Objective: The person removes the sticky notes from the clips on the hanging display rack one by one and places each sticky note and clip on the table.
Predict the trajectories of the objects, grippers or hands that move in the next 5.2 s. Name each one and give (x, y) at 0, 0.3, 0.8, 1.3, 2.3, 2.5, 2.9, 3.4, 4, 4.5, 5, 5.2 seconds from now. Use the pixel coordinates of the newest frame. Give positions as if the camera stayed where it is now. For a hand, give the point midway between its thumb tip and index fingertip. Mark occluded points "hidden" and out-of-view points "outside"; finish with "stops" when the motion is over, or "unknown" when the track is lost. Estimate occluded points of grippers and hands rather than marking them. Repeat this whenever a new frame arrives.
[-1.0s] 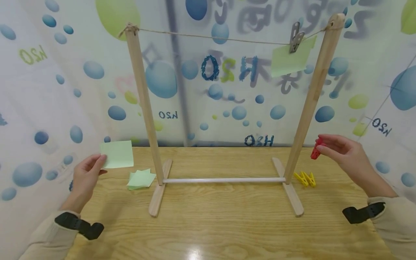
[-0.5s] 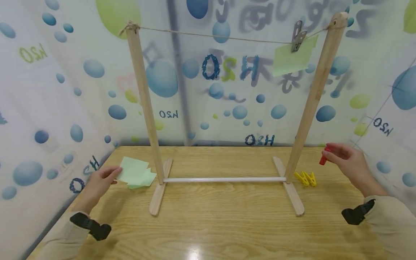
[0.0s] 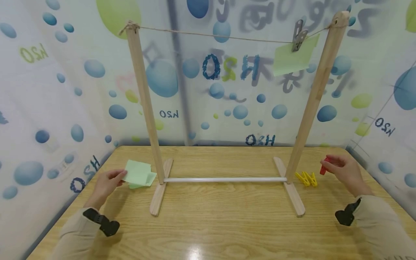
red clothespin: (324, 166) (324, 172) (322, 178) (320, 179) stops
left hand: (122, 170) (124, 174) (126, 178) (127, 178) (123, 176) (121, 173) (118, 163) (131, 147) (172, 134) (201, 110) (243, 81) unknown
right hand: (321, 159) (319, 165) (316, 170) (315, 173) (318, 171) (319, 171) (326, 166) (326, 153) (321, 133) (308, 92) (305, 40) unknown

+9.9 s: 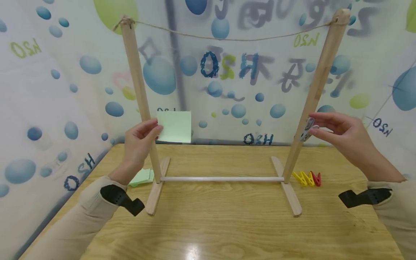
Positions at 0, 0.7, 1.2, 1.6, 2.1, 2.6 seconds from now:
light green sticky note: (174, 126) (125, 134) (112, 149) (118, 162) (128, 171) (129, 173)
silver metal clip: (307, 129) (329, 147) (333, 163) (330, 172) (328, 178) (327, 181)
left hand: (157, 123) (106, 130) (95, 146) (100, 161) (113, 167) (115, 170)
right hand: (308, 124) (327, 141) (329, 156) (325, 163) (324, 170) (323, 173)

